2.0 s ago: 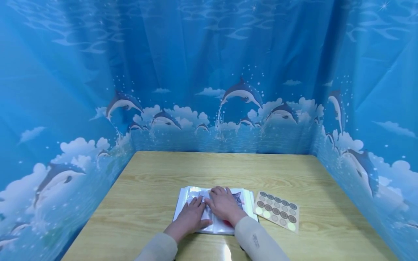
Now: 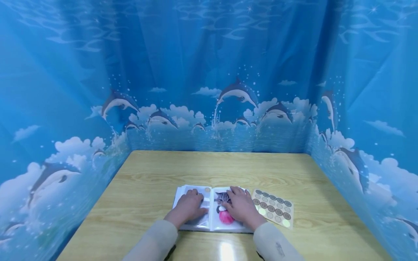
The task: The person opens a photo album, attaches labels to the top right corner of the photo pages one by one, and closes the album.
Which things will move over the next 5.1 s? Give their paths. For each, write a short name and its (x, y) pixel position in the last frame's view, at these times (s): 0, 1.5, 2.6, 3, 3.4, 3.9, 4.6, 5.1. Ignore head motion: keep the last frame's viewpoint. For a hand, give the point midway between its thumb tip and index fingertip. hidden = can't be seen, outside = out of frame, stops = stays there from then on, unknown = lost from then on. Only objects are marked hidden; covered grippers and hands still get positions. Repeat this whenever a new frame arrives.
sheet of round stickers: (273, 208) (272, 207) (273, 201) (271, 190) (270, 188) (267, 185) (259, 188) (254, 186)
left hand: (203, 207) (246, 205) (253, 199) (251, 190) (252, 188) (259, 191) (256, 192) (257, 194)
right hand: (225, 197) (288, 210) (292, 205) (292, 197) (291, 197) (288, 194) (274, 194) (259, 196)

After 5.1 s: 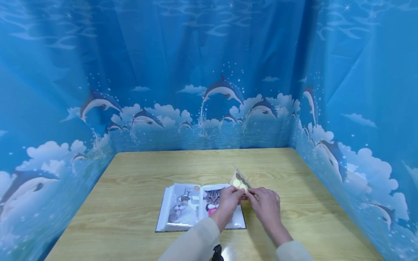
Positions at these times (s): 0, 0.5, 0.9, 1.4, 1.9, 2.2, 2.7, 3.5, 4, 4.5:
sheet of round stickers: (242, 183) (243, 183) (243, 183) (244, 184) (244, 184) (244, 184) (247, 191) (251, 194) (250, 194) (259, 196)
round beige sticker: hidden hidden hidden hidden hidden (252, 193) (261, 192) (260, 191) (253, 189) (244, 189)
left hand: (245, 190) (245, 192) (245, 193) (245, 194) (244, 194) (244, 193) (242, 195) (249, 204) (238, 198) (224, 200)
right hand: (247, 192) (248, 194) (249, 195) (247, 196) (249, 196) (252, 195) (263, 192) (262, 191) (255, 191) (246, 190)

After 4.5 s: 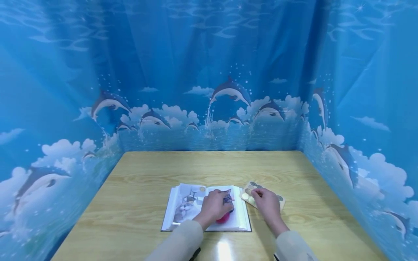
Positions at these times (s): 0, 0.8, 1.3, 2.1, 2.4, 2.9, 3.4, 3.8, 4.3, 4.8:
round beige sticker: (250, 191) (238, 189) (231, 188) (229, 189) (228, 190) hidden hidden hidden hidden hidden
left hand: (229, 202) (227, 210) stops
right hand: (252, 192) (238, 189) (231, 187) (229, 189) (227, 192) (226, 193) stops

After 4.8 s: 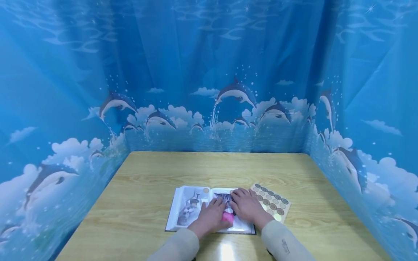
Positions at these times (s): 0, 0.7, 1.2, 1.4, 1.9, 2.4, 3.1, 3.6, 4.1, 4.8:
left hand: (228, 214) (229, 214) (229, 214) (228, 214) (228, 214) (229, 214) (228, 214) (228, 215) (230, 218) (232, 223)
right hand: (230, 197) (227, 197) (228, 197) (228, 198) (230, 197) (227, 196) (230, 198) (233, 197) (240, 197) (244, 203)

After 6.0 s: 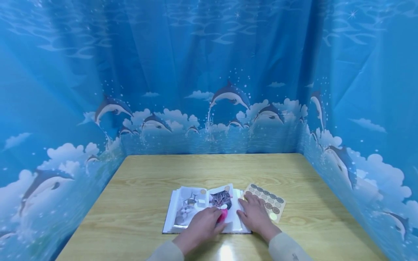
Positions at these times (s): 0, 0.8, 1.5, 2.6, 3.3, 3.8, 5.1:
photo album page with cat pictures: (221, 207) (206, 204) (194, 204) (191, 208) stops
left hand: (224, 220) (202, 206) (183, 212) (174, 218) (199, 198) (220, 196) (242, 194)
right hand: (238, 205) (238, 206) (238, 206) (238, 206) (241, 203) (255, 199) (281, 208)

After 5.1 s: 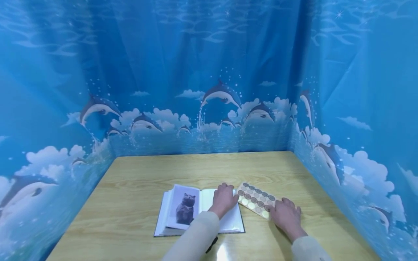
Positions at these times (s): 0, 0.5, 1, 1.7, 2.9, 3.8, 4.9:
sheet of round stickers: (257, 200) (256, 200) (254, 198) (249, 185) (248, 181) (235, 183) (231, 182)
left hand: (235, 193) (235, 199) (236, 191) (230, 185) (238, 192) (235, 189) (237, 194)
right hand: (272, 206) (273, 208) (272, 201) (268, 190) (266, 185) (251, 188) (239, 195)

